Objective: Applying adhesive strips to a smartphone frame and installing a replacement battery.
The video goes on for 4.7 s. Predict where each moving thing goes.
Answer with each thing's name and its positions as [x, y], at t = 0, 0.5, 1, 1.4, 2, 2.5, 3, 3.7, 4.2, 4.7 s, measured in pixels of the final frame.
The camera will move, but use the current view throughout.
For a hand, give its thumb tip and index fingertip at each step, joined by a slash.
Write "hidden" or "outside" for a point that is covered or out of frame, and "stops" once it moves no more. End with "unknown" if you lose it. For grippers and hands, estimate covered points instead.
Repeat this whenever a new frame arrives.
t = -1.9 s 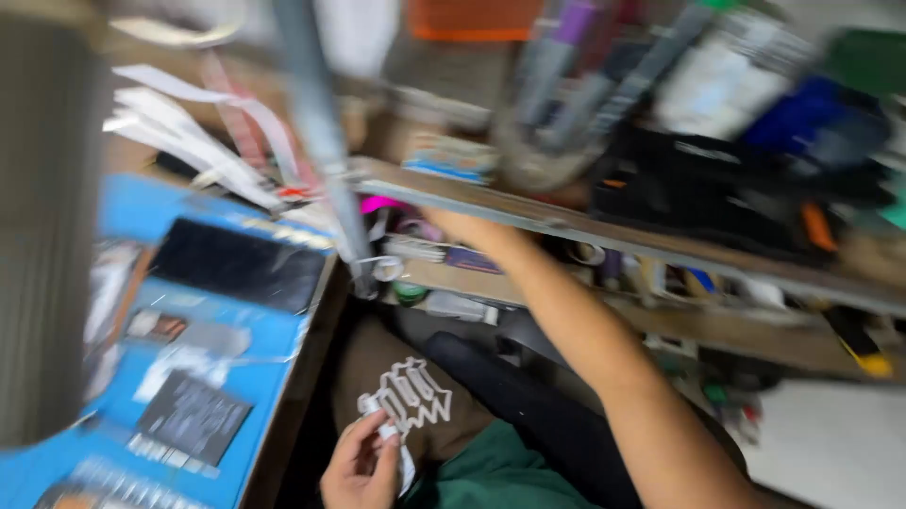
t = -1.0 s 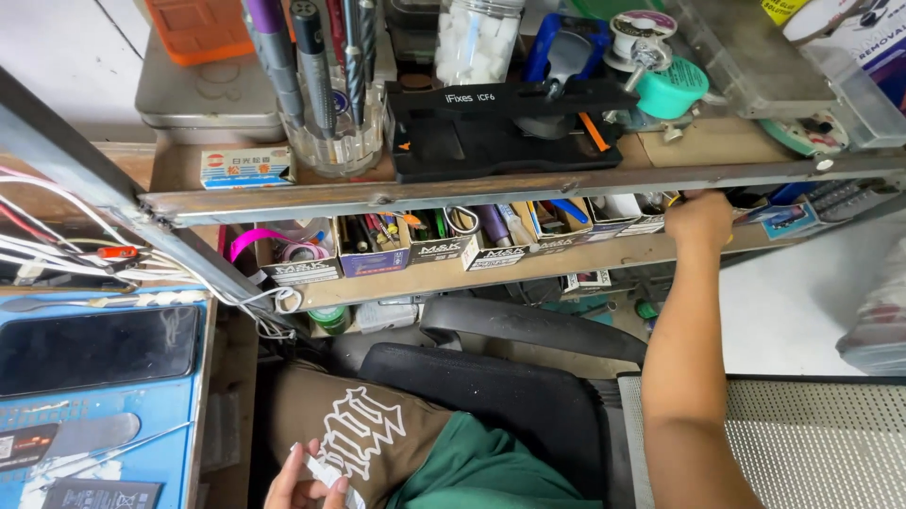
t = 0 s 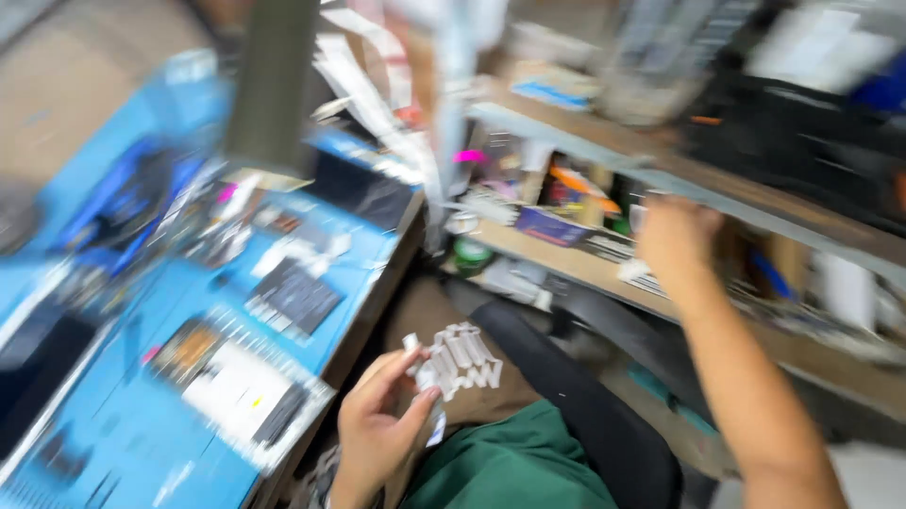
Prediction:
black and white scissors: hidden hidden hidden [713, 267] [717, 260] [521, 379] [449, 441] [446, 444] [439, 448] [437, 447]
white 3M tape strip: [428, 385] outside [245, 484] [278, 453] [273, 467] [290, 472] outside outside stops
left hand: [433, 387]/[421, 351] [240, 504]/[184, 456] [258, 475]/[221, 424] [287, 453]/[238, 400] [283, 466]/[234, 411] [304, 457]/[273, 402] outside/[284, 455] outside/[295, 451] outside/[291, 450] outside/[294, 444]

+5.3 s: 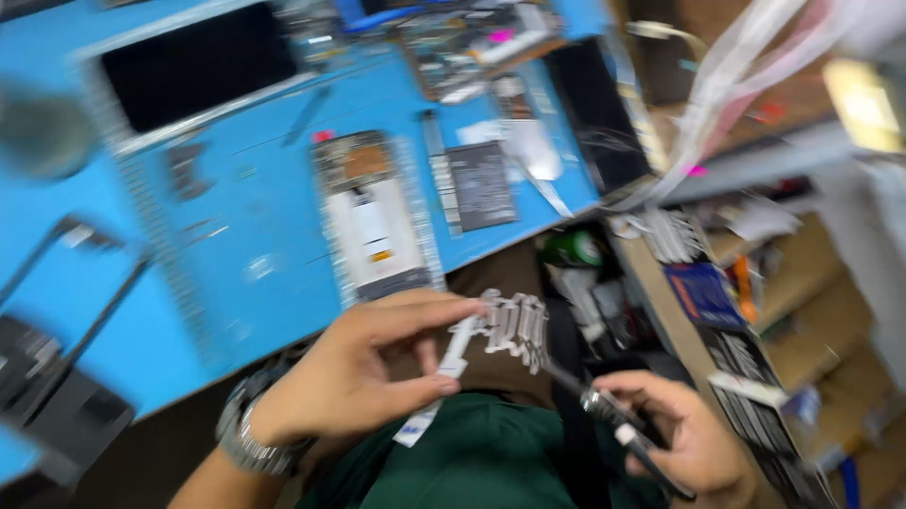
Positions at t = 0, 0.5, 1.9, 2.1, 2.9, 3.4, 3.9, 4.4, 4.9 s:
black and white scissors: [609, 413] [815, 385] [843, 370] stops
white 3M tape strip: [446, 375] [558, 362] [542, 374] [545, 373] [548, 381] [571, 361] [564, 357] [547, 369] [548, 380]
left hand: [460, 381]/[485, 309] [563, 337]/[587, 326] [555, 343]/[560, 299] [556, 344]/[560, 302] [558, 350]/[560, 323] [571, 361]/[567, 334] [562, 356]/[569, 322] [553, 343]/[554, 308] [558, 349]/[557, 320]
right hand: [632, 455]/[604, 387] [816, 400]/[832, 406] [560, 344]/[569, 357] [561, 344]/[571, 357] [569, 349]/[581, 366] [573, 356]/[576, 373] [560, 352]/[570, 369] [563, 348]/[571, 355] [573, 346]/[582, 353]

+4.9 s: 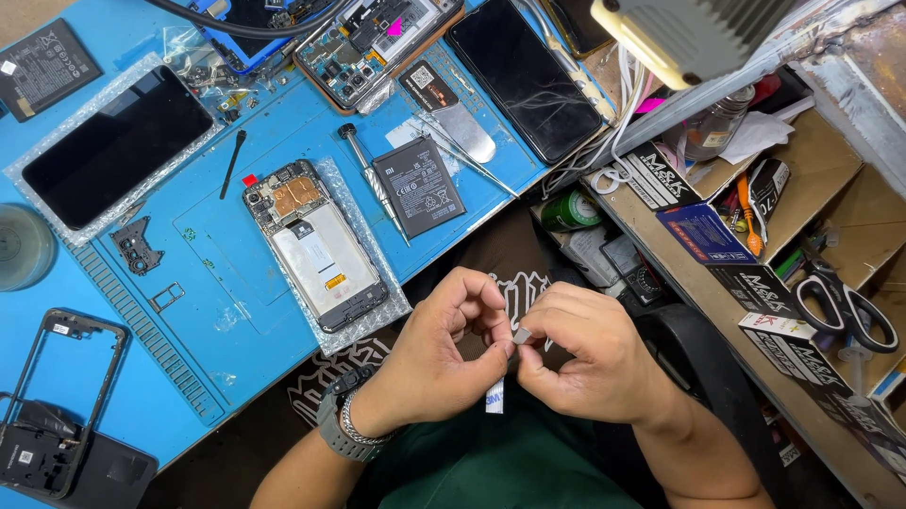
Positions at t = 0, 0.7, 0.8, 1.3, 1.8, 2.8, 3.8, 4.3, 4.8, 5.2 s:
white 3M tape strip: [500, 379] [493, 392] [491, 399] [514, 360] [529, 345] [530, 353] [531, 370] [526, 369] [520, 371] [587, 326]
small white tape backing piece: hidden [530, 324] [531, 315] [592, 288] [586, 307] [601, 348] [583, 305] [573, 304] [568, 304] [648, 313]
left hand: [509, 343]/[498, 315] [504, 355]/[498, 315] [507, 361]/[502, 318] [520, 368]/[524, 351] [526, 405]/[524, 401] [524, 450]/[522, 439] [521, 355]/[494, 341] [512, 338]/[495, 316] [507, 336]/[495, 311] [577, 295]/[570, 275]
right hand: [522, 338]/[529, 344] [542, 301]/[547, 314] [547, 290]/[550, 303] [581, 306]/[581, 319] [567, 326]/[569, 329] [570, 349]/[575, 348] [568, 322]/[568, 336] [561, 319]/[560, 334] [558, 317]/[556, 331] [632, 322]/[627, 335]

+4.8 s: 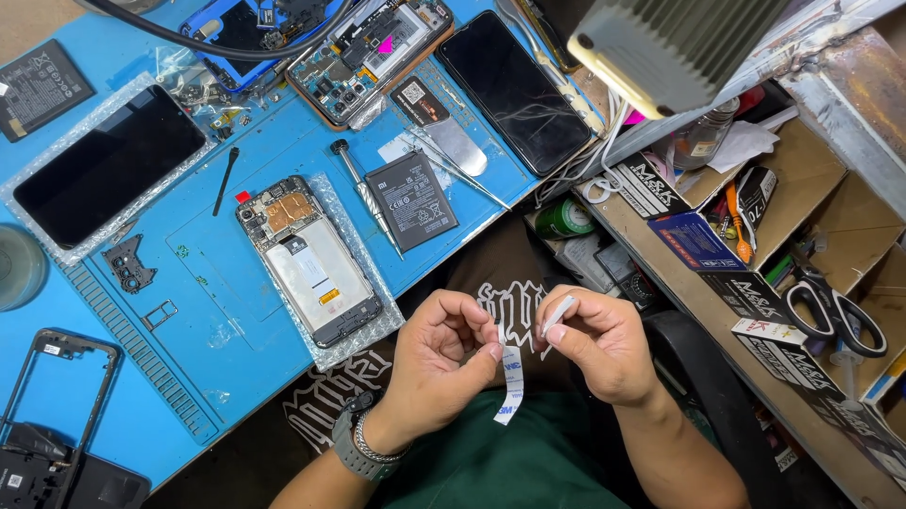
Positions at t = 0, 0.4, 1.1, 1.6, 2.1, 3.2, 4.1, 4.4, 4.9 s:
white 3M tape strip: [511, 382] [577, 336] [603, 319] [609, 319] [601, 331] [728, 174] hidden hidden hidden
small white tape backing piece: [558, 314] [637, 321] [631, 361] [598, 382] [600, 398] hidden hidden hidden hidden
small translucent adhesive piece: hidden hidden hidden hidden hidden [518, 349] [380, 377] [380, 389] [387, 366]
left hand: [498, 347]/[485, 323] [566, 304]/[559, 285] [578, 335]/[585, 314] [570, 338]/[569, 324] [580, 357]/[567, 347] [533, 360]/[527, 328] [375, 387]/[380, 386] [375, 388]/[375, 387] [367, 373]/[370, 374]
right hand: [548, 327]/[547, 341] [622, 331]/[617, 343] [620, 356]/[616, 353] [594, 375]/[598, 361] [591, 397]/[589, 376] [728, 191]/[725, 195] [391, 392]/[418, 404] [388, 403]/[403, 408] [419, 386]/[407, 357]

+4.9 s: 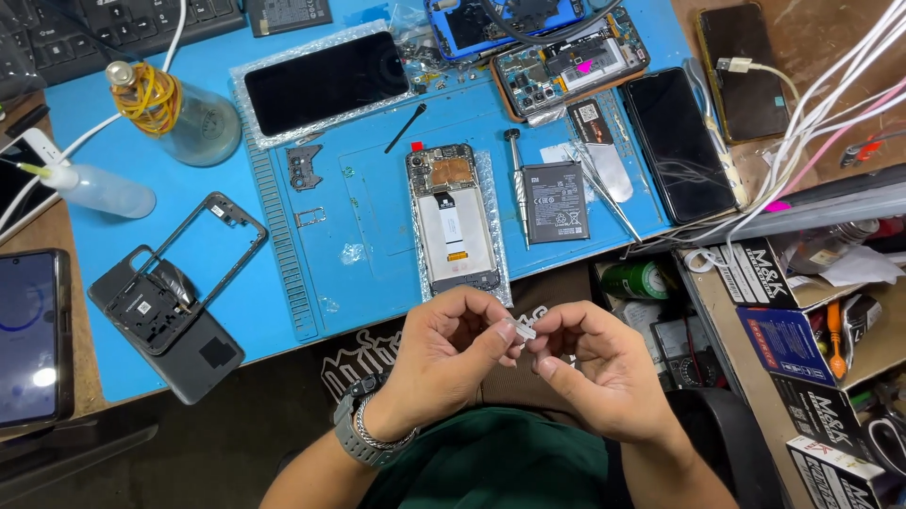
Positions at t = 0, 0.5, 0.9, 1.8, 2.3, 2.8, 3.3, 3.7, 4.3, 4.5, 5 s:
black and white scissors: outside outside outside [727, 420] [585, 394] [581, 377] stops
small translucent adhesive piece: [522, 331] [534, 340] [547, 340] [516, 285] [558, 323] [563, 310] stops
left hand: [514, 328]/[512, 330] [534, 330]/[528, 334] [548, 334]/[545, 335] [510, 290]/[498, 258] [552, 336]/[528, 296] [557, 329]/[532, 291] [554, 323]/[526, 294] [553, 326]/[526, 299] stops
right hand: [540, 361]/[535, 331] [543, 344]/[543, 351] [766, 367]/[768, 352] unknown

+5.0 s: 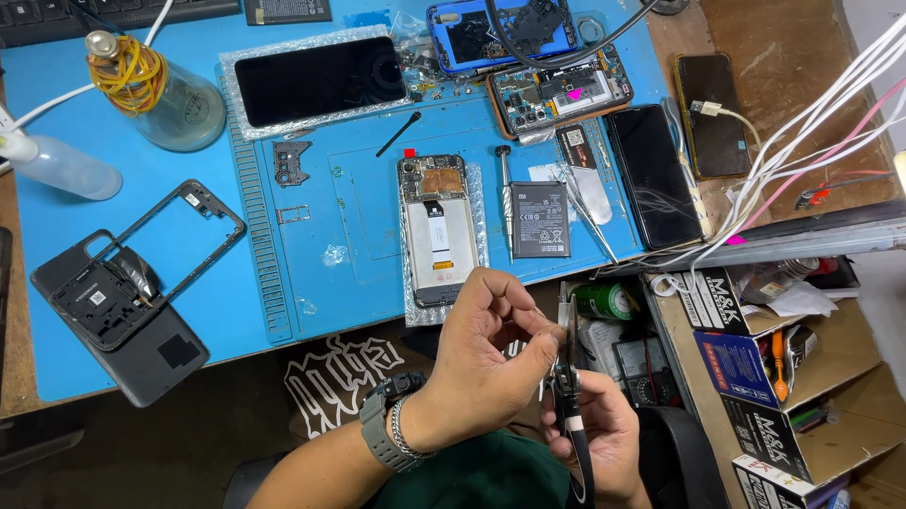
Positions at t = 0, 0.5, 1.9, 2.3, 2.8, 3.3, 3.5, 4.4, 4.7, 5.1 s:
black and white scissors: [565, 383] [563, 384] [553, 413] [554, 412] [559, 415] [552, 418] [623, 437] hidden hidden hidden
small translucent adhesive piece: [563, 315] [561, 317] [536, 334] [531, 331] [535, 338] [540, 327] [498, 319] [419, 325] [436, 336] [404, 311]
left hand: [553, 335]/[530, 312] [551, 336]/[530, 312] [540, 347]/[555, 342] [538, 344]/[545, 340] [550, 341]/[553, 346] [535, 312]/[544, 320] [500, 298]/[507, 300] [412, 299]/[423, 295] [428, 317]/[439, 317] [398, 283]/[406, 287]
right hand: [553, 439]/[564, 380] [544, 433]/[561, 379] [562, 481]/[541, 417] [581, 481]/[540, 416] [604, 477]/[532, 411] [589, 481]/[535, 413] [620, 466]/[624, 417] [675, 346]/[669, 330] [451, 335]/[442, 325] [416, 306]/[406, 294]

